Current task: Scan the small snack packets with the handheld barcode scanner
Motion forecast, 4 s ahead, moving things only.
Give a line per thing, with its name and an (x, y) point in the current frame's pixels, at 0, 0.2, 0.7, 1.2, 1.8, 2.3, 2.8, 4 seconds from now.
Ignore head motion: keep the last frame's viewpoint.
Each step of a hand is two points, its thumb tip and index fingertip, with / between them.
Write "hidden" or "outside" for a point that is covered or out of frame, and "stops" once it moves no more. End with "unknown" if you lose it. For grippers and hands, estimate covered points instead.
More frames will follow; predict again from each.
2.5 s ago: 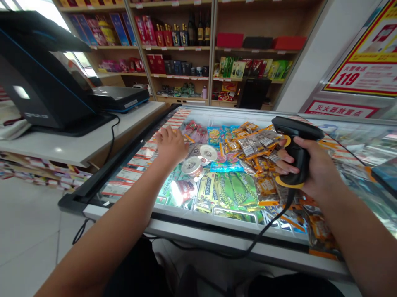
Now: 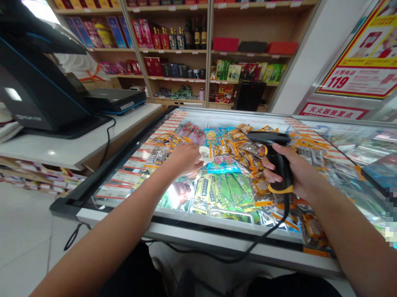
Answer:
black and yellow barcode scanner: (276, 157) (277, 158) (273, 160) (265, 166) (256, 171) (257, 171) (291, 148) (259, 163)
orange-edged snack packet: (220, 151) (221, 151) (218, 153) (218, 166) (225, 165) (225, 165) (183, 151) (183, 151)
left hand: (204, 162)/(197, 164) (212, 159)/(212, 153) (215, 147)/(216, 137) (217, 176)/(224, 171) (227, 180)/(230, 170) (225, 177)/(228, 171) (219, 171)/(224, 159) (217, 162)/(221, 153)
right hand: (271, 145)/(265, 155) (271, 145)/(264, 154) (266, 148)/(262, 156) (258, 153)/(257, 169) (251, 155)/(251, 177) (254, 153)/(252, 178) (294, 133)/(276, 141) (257, 146)/(243, 157)

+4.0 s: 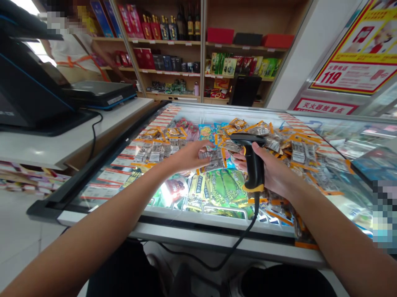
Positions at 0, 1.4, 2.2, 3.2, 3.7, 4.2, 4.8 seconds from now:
black and yellow barcode scanner: (252, 158) (254, 160) (271, 149) (260, 159) (254, 166) (255, 166) (274, 147)
orange-edged snack packet: (212, 158) (219, 161) (187, 149) (187, 149) (187, 149) (187, 149) hidden
orange-edged snack packet: hidden hidden (228, 148) (221, 158) (227, 165) (229, 166) (182, 140)
left hand: (210, 159)/(214, 149) (228, 192)/(227, 172) (227, 166)/(229, 154) (234, 202)/(232, 168) (238, 210)/(235, 174) (237, 211)/(237, 175) (212, 160)/(196, 150)
right hand: (250, 141)/(236, 153) (253, 143)/(246, 161) (272, 133)/(258, 144) (258, 141)/(248, 158) (250, 147)/(244, 168) (251, 148)/(242, 167) (280, 130)/(258, 141)

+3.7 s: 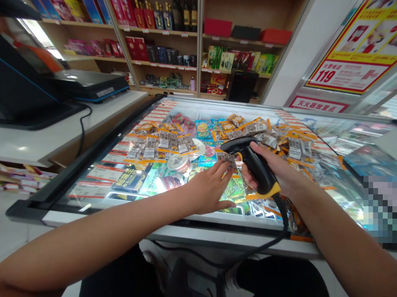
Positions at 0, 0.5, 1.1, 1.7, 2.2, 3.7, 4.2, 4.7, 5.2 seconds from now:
black and yellow barcode scanner: (253, 162) (254, 162) (273, 143) (281, 139) (276, 146) (276, 143) (281, 140) (279, 140) (272, 146)
orange-edged snack packet: (226, 161) (228, 162) (180, 135) (183, 141) (183, 141) hidden hidden hidden hidden
orange-edged snack packet: hidden hidden hidden (240, 145) (224, 167) (186, 143) (186, 139) hidden hidden
orange-edged snack packet: hidden hidden hidden hidden hidden hidden (228, 132) (214, 139) (218, 145)
left hand: (237, 206)/(234, 171) (235, 207)/(235, 171) (210, 157)/(193, 146) (242, 168)/(242, 152) (223, 189)/(218, 182) (209, 170)/(198, 160) (223, 151)/(223, 138) (215, 151)/(211, 144) (212, 147)/(213, 142)
right hand: (250, 143)/(243, 164) (251, 143)/(241, 163) (281, 126)/(257, 137) (289, 122)/(270, 132) (276, 130)/(262, 144) (275, 129)/(261, 138) (283, 126)/(268, 134) (280, 128)/(265, 136) (271, 130)/(256, 141)

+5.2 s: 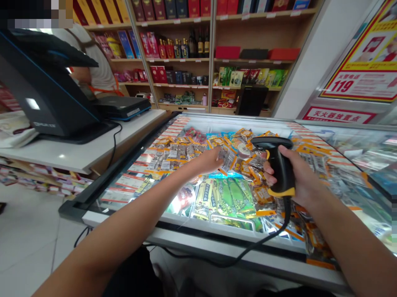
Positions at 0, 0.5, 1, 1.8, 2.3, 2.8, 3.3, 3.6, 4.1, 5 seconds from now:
black and yellow barcode scanner: (278, 162) (263, 183) (261, 181) (272, 166) (273, 166) (268, 169) (257, 173) (257, 173) (275, 160) (278, 161)
orange-edged snack packet: (227, 158) (224, 163) (222, 163) (184, 147) (184, 147) hidden hidden hidden hidden hidden
orange-edged snack packet: hidden (216, 141) (216, 141) (219, 141) (216, 145) (211, 153) (223, 167) (223, 167) (195, 154) (184, 156)
left hand: (221, 160)/(222, 155) (222, 172)/(226, 163) (221, 171)/(225, 160) (218, 154)/(222, 142) (219, 150)/(219, 152) (209, 166)/(213, 161) (229, 208)/(229, 175) (228, 207)/(229, 175) (209, 172)/(200, 167) (240, 175)/(241, 166)
right hand: (276, 147)/(263, 156) (252, 165)/(248, 181) (251, 164)/(247, 180) (268, 152)/(258, 162) (268, 152)/(259, 162) (263, 155)/(256, 168) (251, 156)/(244, 174) (251, 156)/(244, 173) (274, 146)/(262, 157) (276, 146)/(264, 156)

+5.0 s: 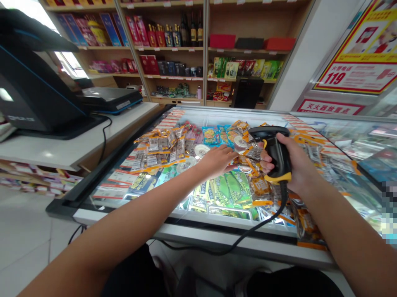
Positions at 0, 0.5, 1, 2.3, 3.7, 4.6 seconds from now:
black and yellow barcode scanner: (276, 150) (276, 150) (263, 161) (293, 142) (263, 164) (260, 163)
orange-edged snack packet: (236, 160) (215, 155) (229, 160) (180, 149) (180, 149) hidden
orange-edged snack packet: hidden hidden hidden (256, 156) (237, 161) (197, 136)
left hand: (237, 167)/(238, 157) (215, 156)/(210, 151) (237, 193)/(231, 173) (229, 162)/(227, 152) (254, 209)/(240, 172) (216, 156)/(200, 150)
right hand: (274, 135)/(262, 146) (273, 137)/(262, 149) (257, 145)/(249, 161) (295, 128)/(279, 135) (256, 148)/(250, 165) (252, 151)/(247, 165)

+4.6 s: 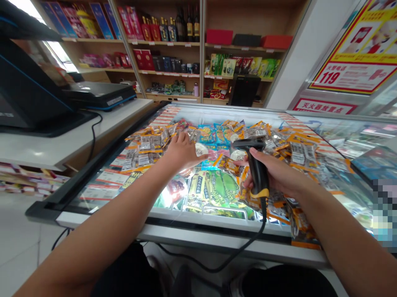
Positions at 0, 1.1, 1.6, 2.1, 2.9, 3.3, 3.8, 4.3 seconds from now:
black and yellow barcode scanner: (256, 163) (271, 150) (256, 161) (253, 162) (284, 144) (284, 144) (281, 147) (262, 162)
orange-edged snack packet: (228, 165) (214, 153) (220, 154) (217, 154) (185, 139) stops
orange-edged snack packet: (249, 196) (249, 196) (249, 196) (249, 196) (250, 196) (246, 175) (228, 158) (231, 161)
left hand: (211, 155)/(195, 149) (212, 149)/(209, 145) (238, 196)/(228, 166) (237, 197)/(229, 167) (236, 197)/(251, 198) (236, 175)/(237, 175) (222, 166)/(228, 161) (244, 199)/(238, 166)
right hand: (248, 150)/(243, 164) (271, 134)/(260, 145) (251, 143)/(244, 160) (247, 145)/(241, 161) (285, 128)/(271, 138) (285, 129)/(272, 139) (278, 131)/(264, 142) (254, 146)/(249, 163)

